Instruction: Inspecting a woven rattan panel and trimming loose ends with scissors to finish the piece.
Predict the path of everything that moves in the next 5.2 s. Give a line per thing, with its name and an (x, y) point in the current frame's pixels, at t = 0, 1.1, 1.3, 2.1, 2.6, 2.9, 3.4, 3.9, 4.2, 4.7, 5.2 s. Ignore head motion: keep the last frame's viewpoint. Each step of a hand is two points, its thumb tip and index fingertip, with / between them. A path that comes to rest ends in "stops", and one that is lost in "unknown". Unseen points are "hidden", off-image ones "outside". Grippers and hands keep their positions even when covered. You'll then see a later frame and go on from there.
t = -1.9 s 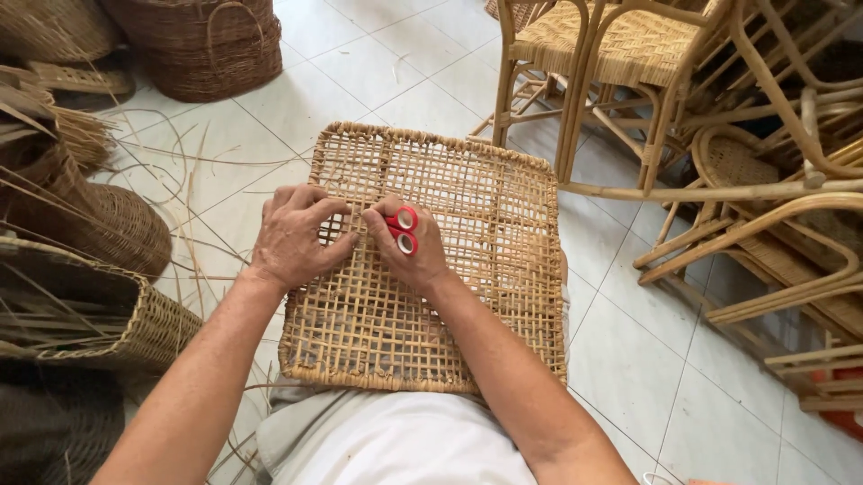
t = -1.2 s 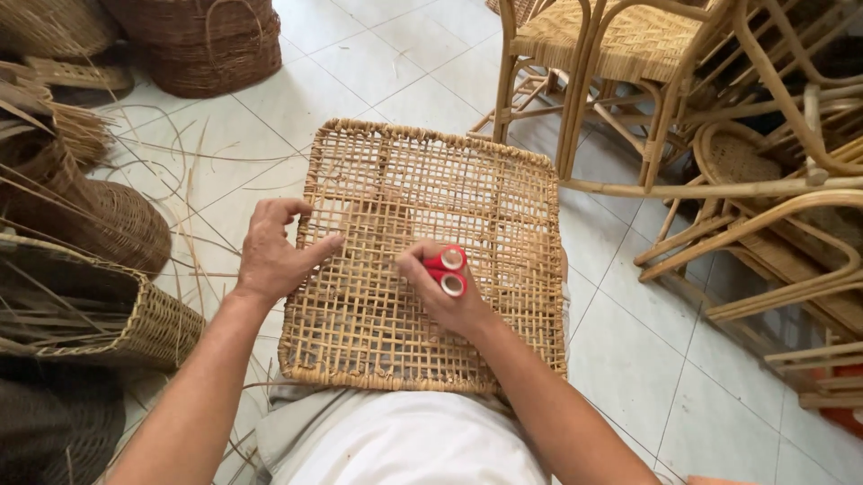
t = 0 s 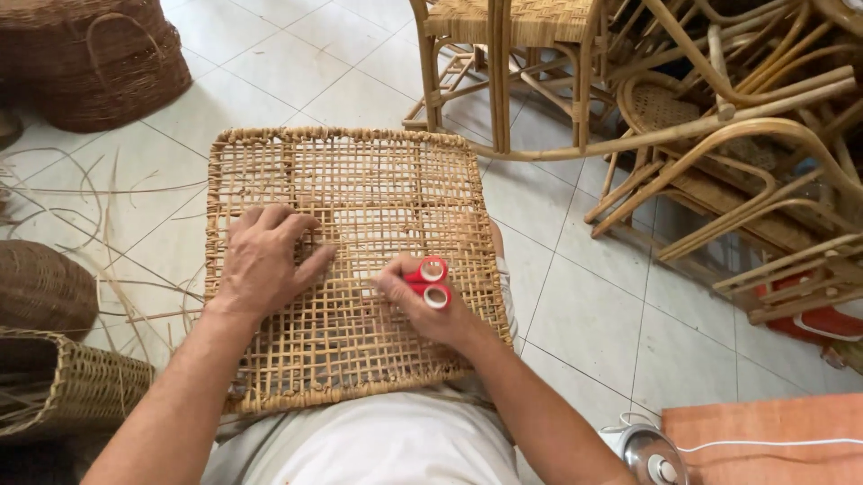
woven rattan panel: (352, 264) (343, 266) (342, 266) (333, 262) (329, 263) (329, 263) (340, 272) stops
red-handled scissors: (419, 282) (430, 236) (486, 223) (497, 216) (486, 219) (490, 219) (491, 223) (458, 216) (452, 217) (455, 218) (438, 218)
left hand: (329, 244)/(316, 225) (325, 249)/(308, 226) (345, 244)/(336, 218) (424, 234)/(412, 213) (427, 233)/(402, 215) (427, 234)/(403, 217) (374, 247)/(358, 211) (382, 236)/(368, 215) (383, 233)/(364, 218) (382, 232)/(364, 219) (359, 238)/(341, 217)
right hand: (376, 280)/(376, 294) (399, 221)/(396, 228) (468, 201)/(450, 211) (485, 193)/(464, 210) (467, 196)/(455, 214) (469, 197)/(457, 214) (475, 200)/(459, 215) (430, 193)/(424, 211) (425, 196)/(419, 213) (427, 198)/(421, 216) (410, 200)/(405, 215)

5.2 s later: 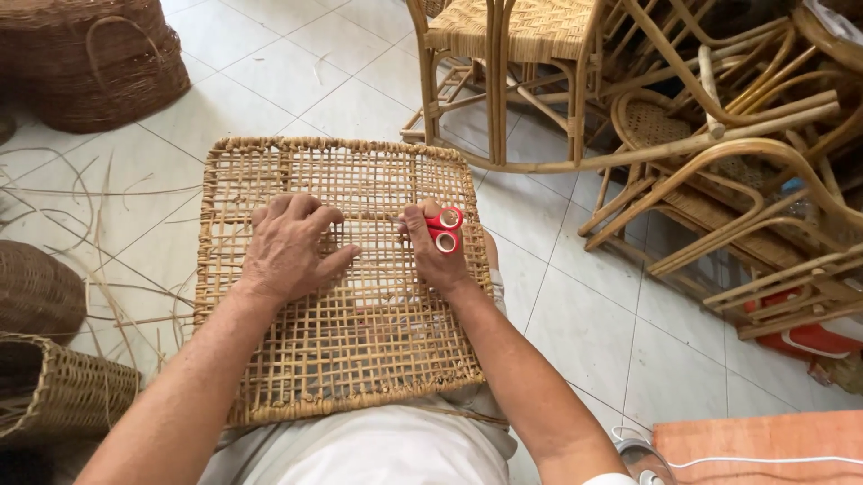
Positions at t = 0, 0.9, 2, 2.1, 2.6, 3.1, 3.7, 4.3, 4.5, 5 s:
woven rattan panel: (338, 273) (339, 272) (351, 273) (350, 273) (349, 274) (351, 271) (351, 274) (356, 274) stops
red-handled scissors: (434, 225) (432, 228) (356, 227) (358, 226) (358, 229) (322, 235) (315, 235) (309, 241) (294, 238) (289, 238)
left hand: (355, 244)/(338, 222) (354, 249)/(331, 223) (306, 252)/(283, 223) (307, 253)/(281, 225) (305, 255)/(279, 226) (272, 256)/(235, 222) (276, 256)/(242, 228) (253, 256)/(215, 226) (255, 255)/(220, 229) (260, 257)/(227, 233)
right hand: (406, 207)/(402, 221) (403, 208)/(397, 226) (324, 211)/(325, 225) (327, 210)/(327, 224) (327, 215)/(325, 228) (286, 227)/(290, 234) (281, 224)/(289, 236) (269, 231)/(271, 239) (253, 231)/(256, 239) (254, 231)/(263, 240)

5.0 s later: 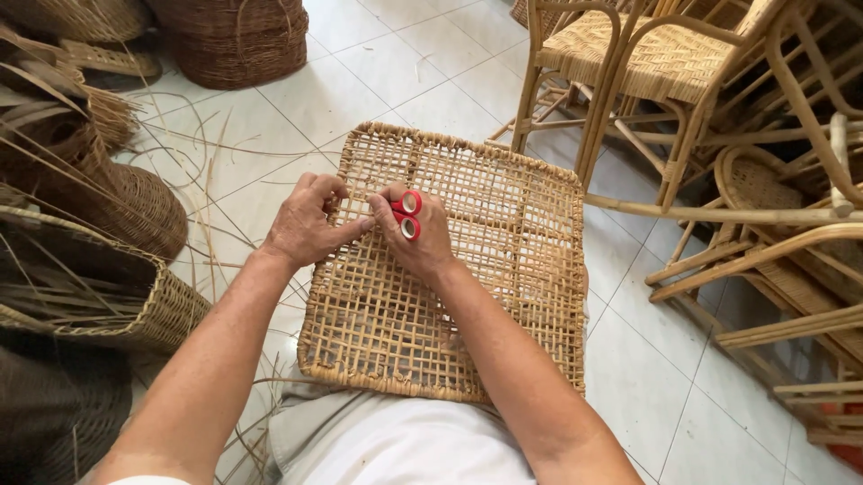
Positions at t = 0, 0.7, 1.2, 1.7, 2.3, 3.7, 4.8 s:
woven rattan panel: (449, 264) (450, 262) (451, 262) (451, 260) (456, 258) (508, 276) (458, 264)
red-handled scissors: (401, 212) (417, 215) (438, 219) (452, 228) (395, 220) (663, 302) (622, 289)
left hand: (366, 224)/(343, 196) (335, 208)/(337, 199) (332, 205)/(338, 208) (327, 208)/(334, 213) (338, 201)/(342, 206) (445, 277)/(453, 225) (377, 208)/(377, 182)
right hand: (374, 199)/(377, 209) (384, 198)/(381, 208) (409, 200)/(398, 207) (416, 215)/(409, 215) (365, 206)/(362, 205) (671, 277)/(649, 259) (615, 261)/(597, 256)

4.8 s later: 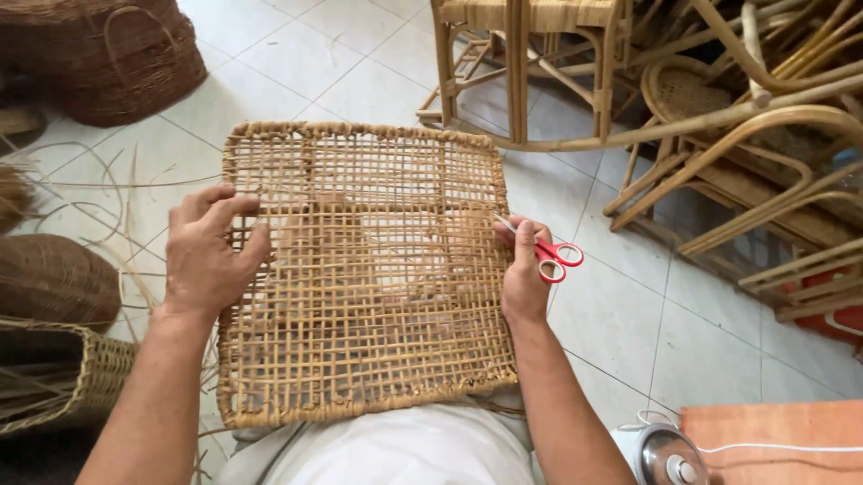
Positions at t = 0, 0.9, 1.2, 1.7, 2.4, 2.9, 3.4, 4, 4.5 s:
woven rattan panel: (367, 265) (358, 275) (348, 274) (341, 270) (343, 270) (344, 268) (346, 269) (335, 278) (358, 275)
red-handled scissors: (542, 249) (547, 245) (533, 225) (539, 217) (494, 209) (507, 215) (482, 208) (533, 214) (517, 210)
left hand: (264, 227)/(255, 199) (309, 242)/(304, 220) (410, 239)/(400, 212) (417, 233)/(399, 207) (431, 229)/(394, 212) (430, 228)/(392, 214) (430, 229)/(404, 212) (410, 241)/(392, 211) (363, 236)/(342, 209)
right hand: (528, 222)/(512, 220) (535, 223)/(519, 218) (517, 201)/(498, 208) (537, 194)/(505, 199) (471, 189)/(461, 207) (485, 191)/(469, 205) (451, 191)/(445, 203) (532, 188)/(504, 196) (503, 181)/(480, 197)

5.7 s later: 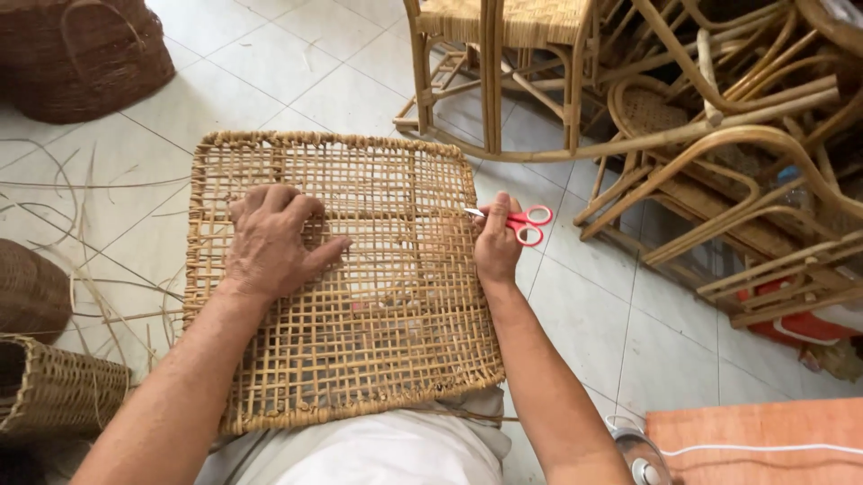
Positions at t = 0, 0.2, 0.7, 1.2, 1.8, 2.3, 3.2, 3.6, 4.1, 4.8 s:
red-handled scissors: (512, 221) (466, 218) (419, 208) (429, 208) (399, 212) (404, 211) (364, 216) (369, 211) (336, 212) (257, 221)
left hand: (344, 238)/(318, 216) (347, 244)/(321, 217) (346, 240)/(320, 217) (344, 242)/(319, 217) (346, 240)/(319, 219) (334, 242)/(305, 212) (306, 239)/(274, 216) (303, 243)/(271, 211) (256, 245)/(221, 210) (257, 240)/(212, 213)
right hand: (505, 193)/(480, 214) (444, 190)/(428, 213) (387, 187)/(379, 210) (401, 182)/(389, 205) (363, 194)/(363, 214) (373, 191)/(365, 214) (323, 201)/(330, 217) (329, 197)/(331, 215) (290, 198)/(289, 211) (214, 210)/(231, 220)

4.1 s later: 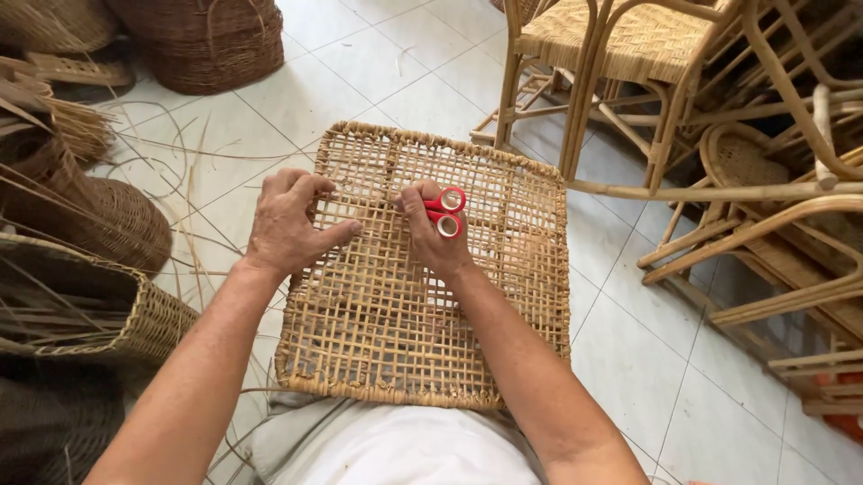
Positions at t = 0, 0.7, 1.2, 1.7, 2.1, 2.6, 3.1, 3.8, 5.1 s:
woven rattan panel: (433, 265) (433, 265) (433, 267) (436, 271) (433, 275) (423, 274) (411, 267) (408, 271) (419, 272)
red-handled scissors: (437, 209) (364, 205) (380, 196) (517, 244) (571, 240) (607, 247) (600, 241) (566, 235) (535, 223)
left hand: (355, 227)/(331, 190) (357, 222)/(321, 191) (355, 223)/(316, 194) (368, 224)/(358, 205) (376, 223)/(373, 206) (465, 239)/(466, 223) (494, 233)/(486, 218) (488, 235)/(481, 218) (465, 235)/(442, 210)
right hand: (400, 189)/(393, 200) (332, 189)/(341, 201) (348, 179)/(351, 197) (485, 222)/(476, 233) (557, 214)/(536, 222) (601, 217)/(574, 223) (600, 215)/(568, 225) (545, 208)/(530, 225) (510, 198)/(498, 214)

